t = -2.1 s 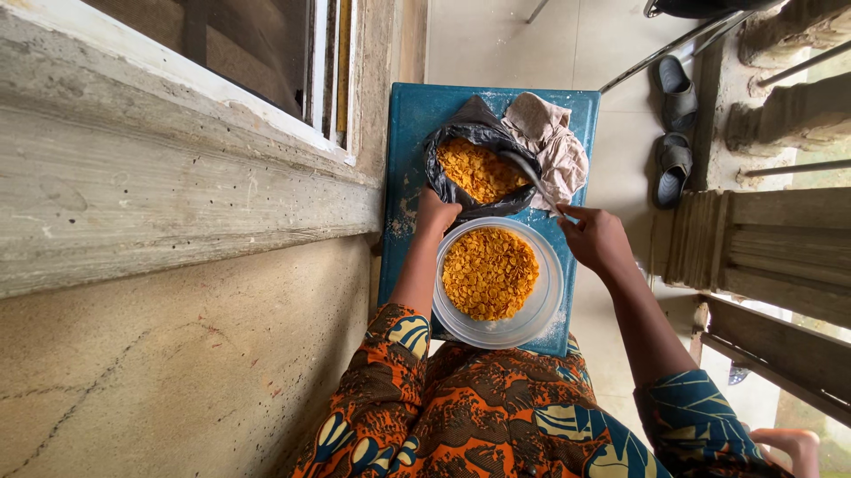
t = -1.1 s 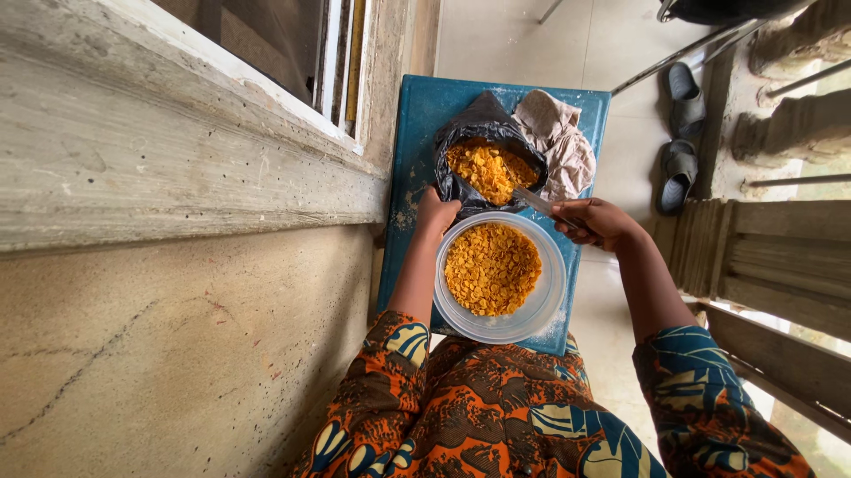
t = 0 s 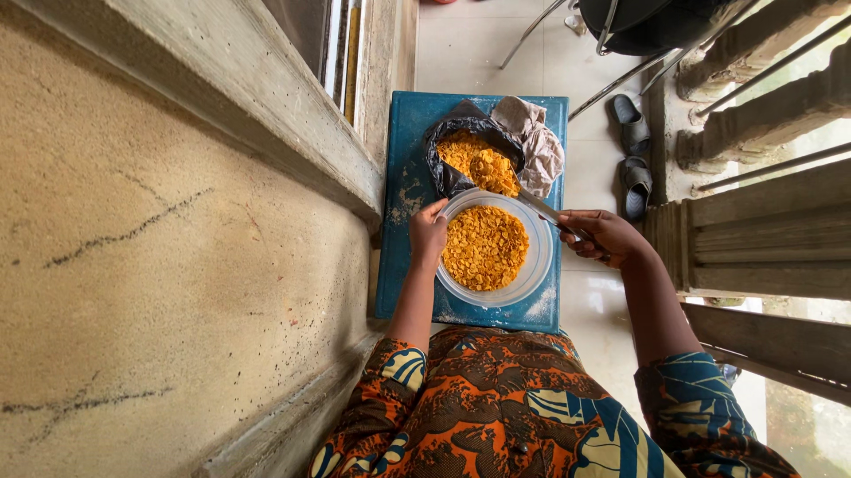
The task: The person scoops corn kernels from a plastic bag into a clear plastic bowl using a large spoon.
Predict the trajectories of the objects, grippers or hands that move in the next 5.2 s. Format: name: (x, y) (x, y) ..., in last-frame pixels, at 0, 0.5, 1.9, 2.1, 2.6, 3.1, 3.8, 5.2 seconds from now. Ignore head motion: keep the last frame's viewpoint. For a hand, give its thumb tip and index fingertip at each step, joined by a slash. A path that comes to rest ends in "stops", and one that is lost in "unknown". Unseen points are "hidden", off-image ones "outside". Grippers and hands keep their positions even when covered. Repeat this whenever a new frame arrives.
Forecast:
large metal spoon: (528, 199) (534, 248) (532, 253) (523, 273) (544, 193) (513, 154) (514, 160) (505, 178)
left hand: (443, 216)/(446, 199) (440, 229)/(444, 208) (439, 225)/(447, 214) (439, 224)/(447, 213) (433, 210)/(435, 203) (444, 191)/(428, 184) (448, 177)/(420, 174) (453, 183)/(432, 179)
right hand: (565, 218)/(558, 227) (573, 274)/(558, 273) (561, 285)/(559, 271) (559, 303)/(553, 286) (582, 231)/(577, 221) (526, 180)/(526, 165) (536, 186)/(532, 174) (526, 177)/(522, 189)

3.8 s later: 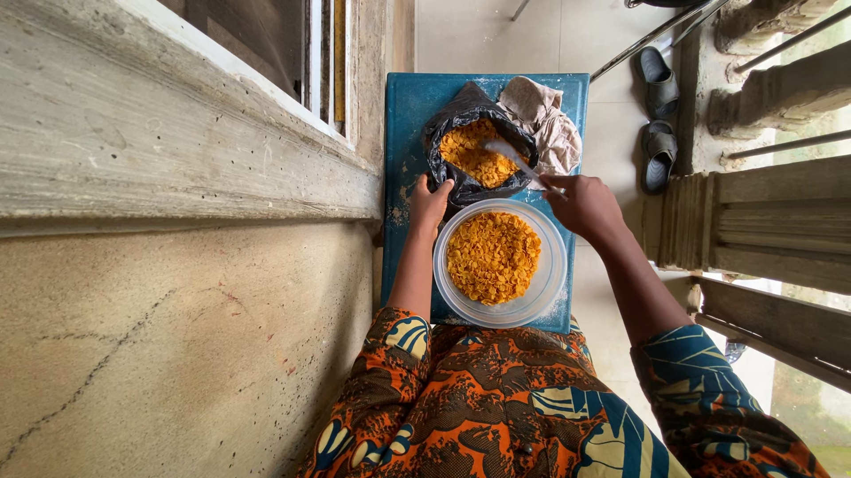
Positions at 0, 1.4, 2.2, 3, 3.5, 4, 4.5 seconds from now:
large metal spoon: (523, 166) (512, 182) (524, 180) (539, 183) (537, 219) (525, 268) (503, 288)
left hand: (452, 180)/(422, 174) (457, 185)/(436, 178) (457, 188)/(442, 180) (455, 198)/(442, 192) (455, 211)/(447, 204) (445, 231)/(449, 220) (448, 234)/(456, 226)
right hand: (546, 195)/(541, 180) (536, 181)/(531, 194) (548, 185)/(552, 200) (566, 195)/(567, 208) (581, 239)/(567, 247) (567, 305)/(557, 285) (538, 316)/(533, 301)

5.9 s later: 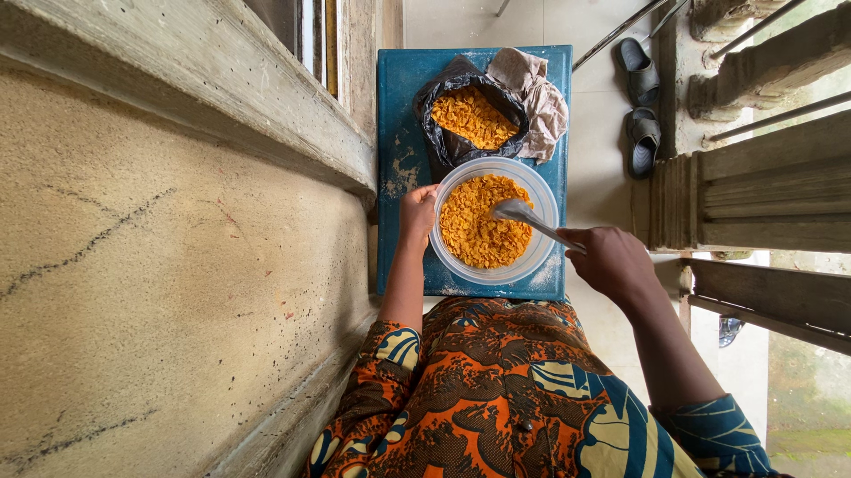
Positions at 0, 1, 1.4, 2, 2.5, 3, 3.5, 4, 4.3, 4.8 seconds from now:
large metal spoon: (537, 224) (530, 126) (498, 94) (501, 110) (480, 100) (526, 98) (503, 131) (506, 131) (510, 130) (515, 125)
left hand: (434, 192)/(441, 186) (440, 156)/(431, 158) (449, 127)/(415, 120) (439, 125)/(414, 120) (443, 127)/(417, 130) (442, 128)/(413, 135) (437, 140)/(421, 143) (433, 139)/(420, 135) (432, 141)/(419, 140) (426, 156)/(419, 150)
right hand: (567, 252)/(559, 239) (556, 168)/(554, 146) (517, 123)/(509, 100) (530, 134)/(519, 121) (510, 127)/(493, 105) (551, 127)/(542, 115) (532, 144)/(524, 137) (535, 136)/(518, 138) (540, 137)/(524, 135) (547, 137)/(532, 132)

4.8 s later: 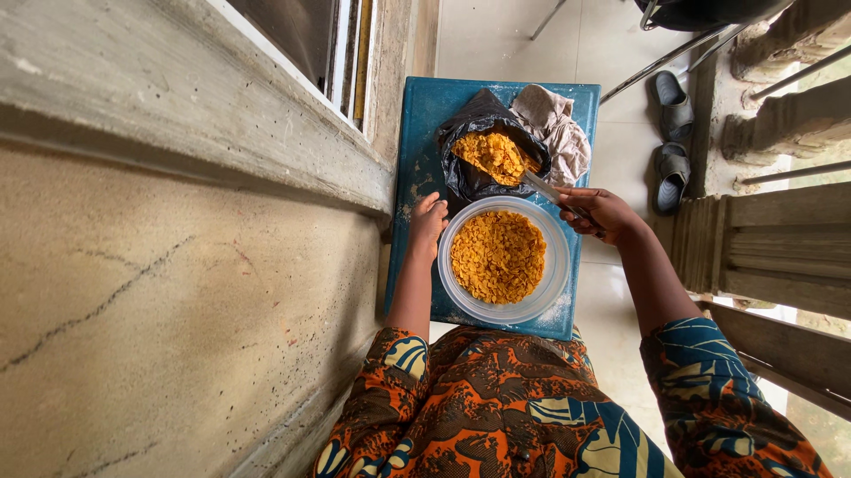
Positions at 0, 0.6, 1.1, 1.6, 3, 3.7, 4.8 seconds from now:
large metal spoon: (535, 182) (549, 211) (548, 267) (534, 277) (546, 311) (556, 173) (537, 189)
left hand: (445, 201)/(438, 192) (447, 214)/(441, 205) (446, 230)/(444, 218) (435, 248)/(432, 237) (452, 265)/(446, 250) (481, 179)/(454, 196) (459, 206)/(459, 195)
right hand: (565, 197)/(550, 190) (584, 232)/(567, 224) (587, 294)/(570, 279) (569, 326)/(562, 305) (585, 337)/(565, 321) (572, 205)/(568, 187) (562, 196)/(551, 190)

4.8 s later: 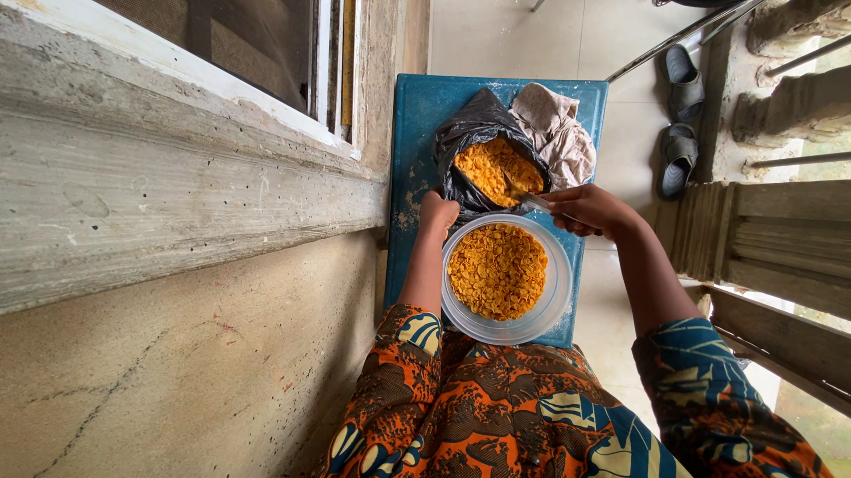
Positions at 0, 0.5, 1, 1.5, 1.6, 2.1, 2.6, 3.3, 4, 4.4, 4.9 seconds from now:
large metal spoon: (527, 198) (530, 194) (530, 192) (534, 196) (533, 199) (535, 234) (517, 273) (493, 293) (518, 299) (526, 269) (528, 222)
clear plastic bowl: (504, 279) (504, 279) (500, 274) (495, 270) (494, 269) (495, 260) (496, 263) (495, 254) (493, 245) (498, 251) (476, 248)
left hand: (448, 212)/(449, 199) (460, 188)/(429, 184) (444, 203)/(424, 199) (438, 215)/(424, 208) (438, 217)/(424, 209) (435, 227)/(428, 215) (438, 259)/(431, 240) (457, 286)/(434, 262) (465, 299)/(435, 275) (453, 286)/(428, 269) (416, 264)/(417, 254)
right hand: (552, 206)/(541, 199) (569, 209)/(553, 200) (571, 209)/(553, 198) (575, 215)/(557, 208) (577, 218)/(558, 210) (583, 253)/(563, 242) (544, 309)/(538, 287) (525, 332)/(512, 308) (541, 339)/(532, 311) (549, 318)/(545, 286) (550, 277)/(550, 248)

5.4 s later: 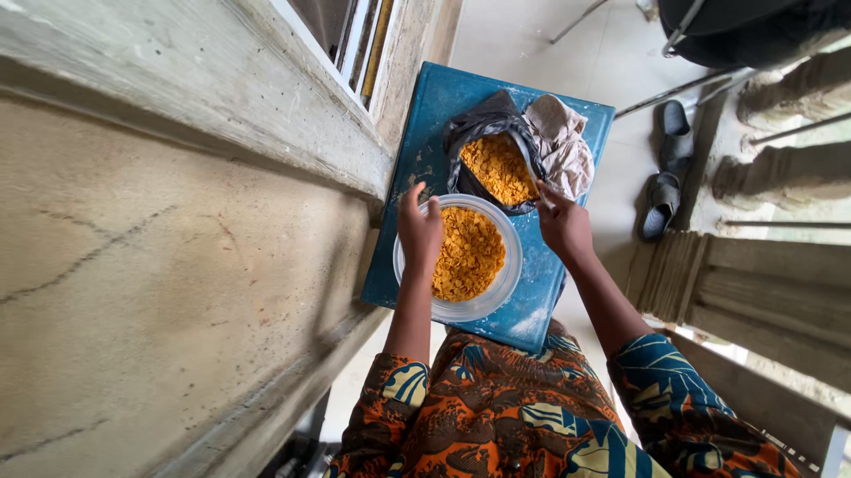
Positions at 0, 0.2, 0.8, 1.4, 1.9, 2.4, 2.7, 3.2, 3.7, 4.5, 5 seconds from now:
large metal spoon: (532, 170) (539, 139) (506, 110) (474, 152) (450, 144) (421, 172) (409, 183) (395, 204) (367, 253) (359, 268) (359, 270)
clear plastic bowl: (457, 258) (457, 258) (457, 258) (457, 258) (457, 258) (457, 258) (457, 258) (457, 258) (343, 279) (355, 257) (355, 262)
black plastic bag of corn: (493, 155) (493, 155) (468, 131) (440, 135) (415, 150) stops
left hand: (432, 197)/(421, 183) (486, 172)/(478, 155) (501, 165)/(471, 182) (473, 158)/(449, 166) (453, 166)/(435, 178) (378, 243)/(366, 235) (376, 254)/(365, 244) (366, 277)/(353, 267) (358, 313)/(332, 305) (368, 309)/(345, 299) (369, 312)/(346, 304)
right hand: (539, 204)/(542, 181) (551, 167)/(545, 140) (528, 129)/(513, 113) (492, 150)/(480, 151) (465, 141)/(454, 141) (435, 172)/(425, 168) (422, 183)/(411, 179) (409, 204)/(399, 198) (389, 255)/(379, 244) (394, 277)/(383, 264) (387, 273)/(378, 262)

